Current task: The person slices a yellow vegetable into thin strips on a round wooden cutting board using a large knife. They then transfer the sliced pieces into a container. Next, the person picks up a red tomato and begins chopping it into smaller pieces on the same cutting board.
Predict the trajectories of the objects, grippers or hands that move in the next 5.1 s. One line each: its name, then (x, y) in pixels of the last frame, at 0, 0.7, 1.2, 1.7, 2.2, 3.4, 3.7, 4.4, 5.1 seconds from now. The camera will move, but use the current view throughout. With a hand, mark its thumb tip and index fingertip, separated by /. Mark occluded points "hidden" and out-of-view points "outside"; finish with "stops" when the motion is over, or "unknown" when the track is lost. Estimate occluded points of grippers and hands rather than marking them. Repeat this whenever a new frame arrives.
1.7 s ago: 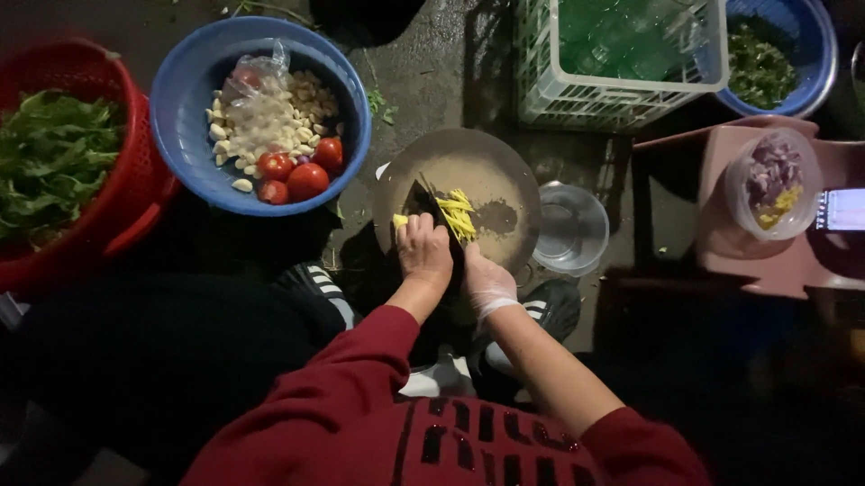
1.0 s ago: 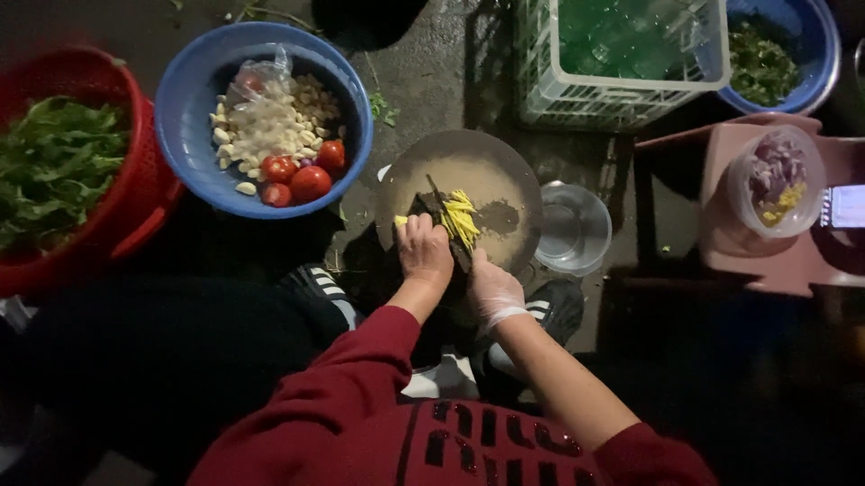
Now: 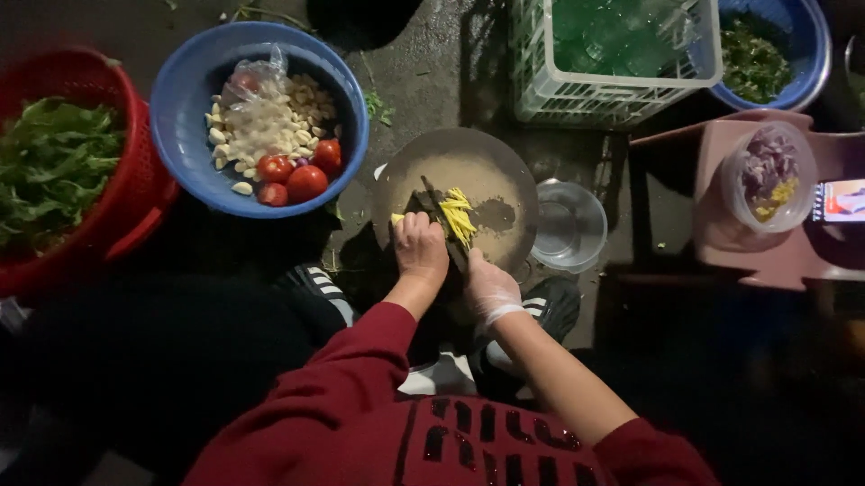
yellow vegetable chunk: (399, 219) (396, 219) (399, 218) (404, 221) (409, 225) hidden hidden (429, 221) (420, 214)
left hand: (434, 237)/(434, 243) (431, 241)/(433, 242) (433, 242)/(434, 244) (428, 235)/(428, 237) (412, 236)/(399, 215) (431, 242)/(425, 229) (432, 241)/(425, 230) (430, 243)/(426, 243) (427, 243)/(426, 245)
right hand: (472, 282)/(472, 269) (465, 282)/(467, 267) (472, 288)/(471, 276) (472, 291)/(476, 271) (467, 287)/(475, 268) (458, 296)/(465, 283) (458, 294)/(466, 288) (476, 290)/(467, 279) (476, 282)/(468, 271)

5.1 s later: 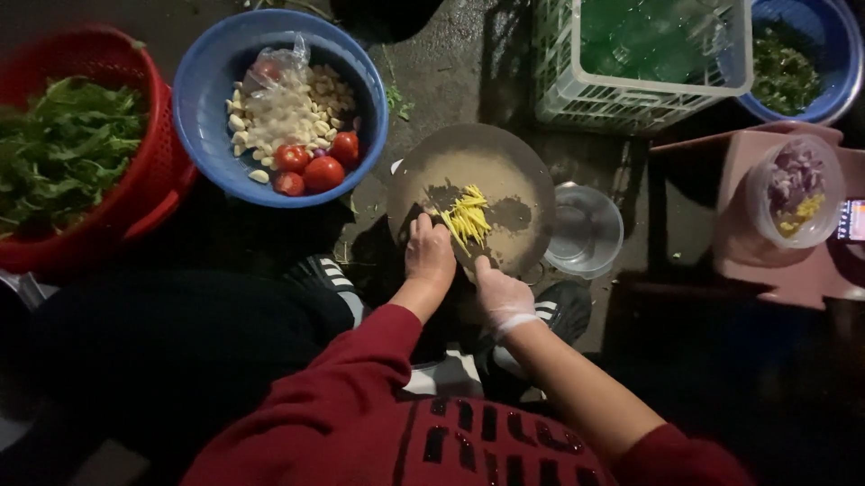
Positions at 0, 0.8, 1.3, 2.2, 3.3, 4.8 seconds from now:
large dark knife: (456, 236) (457, 237) (454, 238) (444, 232) (438, 220) (437, 223)
right hand: (489, 285)/(481, 274) (484, 285)/(477, 273) (482, 292)/(478, 277) (476, 282)/(473, 272) (473, 277)/(471, 265) (468, 283)/(467, 269)

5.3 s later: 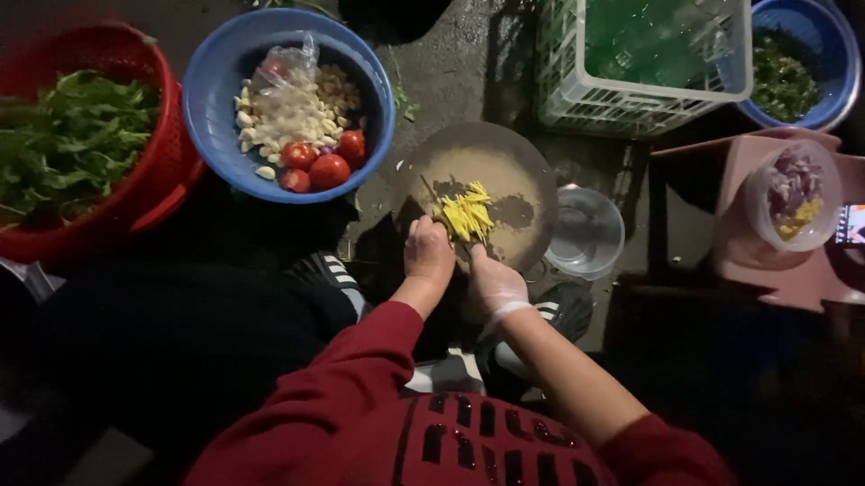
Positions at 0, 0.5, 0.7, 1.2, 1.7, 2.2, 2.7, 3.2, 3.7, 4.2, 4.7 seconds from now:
large dark knife: (445, 219) (437, 210) (436, 211) (433, 215) (431, 211) (428, 210) (428, 210) (437, 220) stops
right hand: (473, 279)/(472, 267) (467, 270)/(468, 257) (468, 272)/(469, 258) (467, 274)/(468, 260) (461, 266)/(465, 259) (462, 267)/(464, 259) (465, 273)/(466, 259) (469, 285)/(470, 266) stops

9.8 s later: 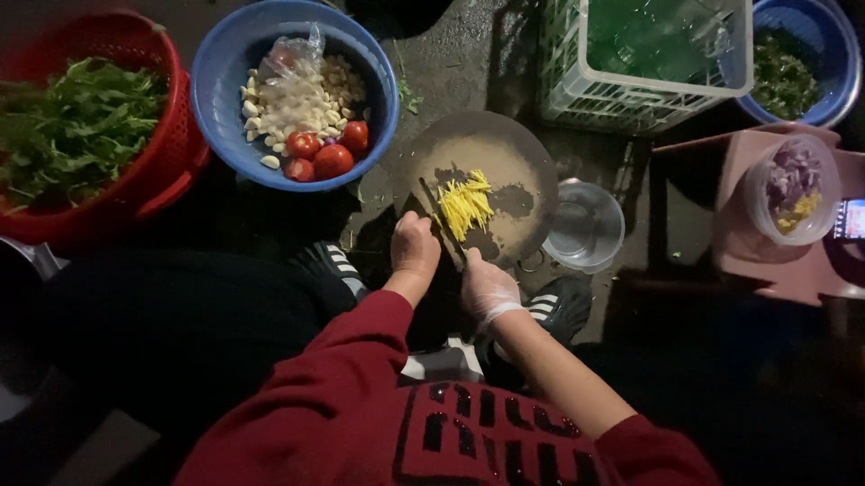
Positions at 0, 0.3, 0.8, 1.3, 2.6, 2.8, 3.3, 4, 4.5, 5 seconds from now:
large dark knife: (441, 220) (438, 217) (489, 217) (469, 201) (511, 215) (487, 226) (499, 225) (485, 238) (490, 220) (515, 217)
left hand: (424, 233)/(424, 236) (429, 236)/(430, 240) (455, 224)/(456, 216) (502, 246)/(484, 217) (448, 204)/(442, 191) (459, 224)/(441, 191) (475, 229)/(441, 189) (467, 225)/(442, 188) (458, 219)/(448, 200) (467, 223)/(441, 197)
right hand: (468, 279)/(470, 267) (469, 279)/(471, 262) (499, 266)/(510, 248) (499, 256)/(514, 250) (532, 262)/(534, 247) (522, 271)/(521, 260) (511, 274)/(512, 279) (494, 267)/(497, 275) (533, 278)/(530, 264) (531, 253)/(529, 261)

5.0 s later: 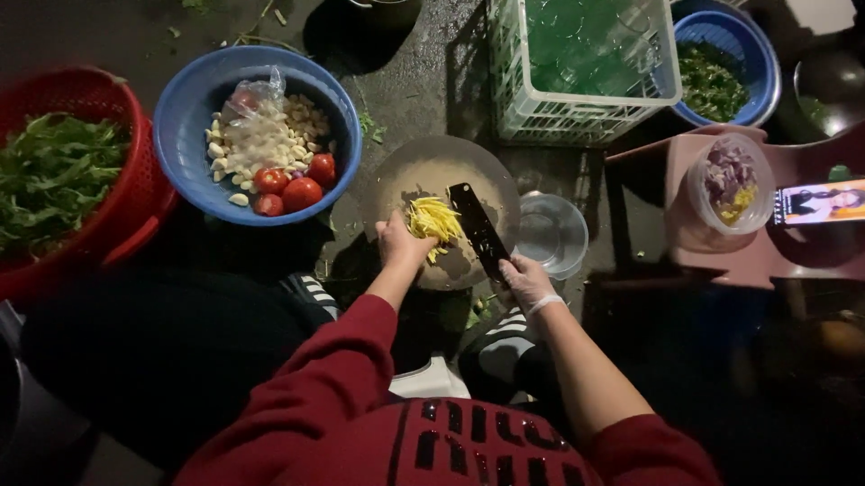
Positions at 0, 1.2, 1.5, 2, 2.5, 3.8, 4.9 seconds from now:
large dark knife: (478, 232) (510, 214) (592, 140) (748, 76) (724, 61) hidden (747, 45)
pile of yellow vegetable strips: (432, 220) (485, 167) (595, 76) (774, 12) (790, 6) stops
left hand: (433, 242)/(406, 219) (491, 176)/(463, 149) (572, 117)/(548, 65) (720, 69)/(711, 26) (734, 39)/(706, 44) outside (712, 57)/(694, 60)
right hand: (497, 265)/(497, 272) (519, 234)/(519, 243) (601, 164)/(597, 169) (745, 101)/(741, 112) (735, 87)/(732, 93) (799, 70)/(804, 66) (729, 111)/(736, 96)

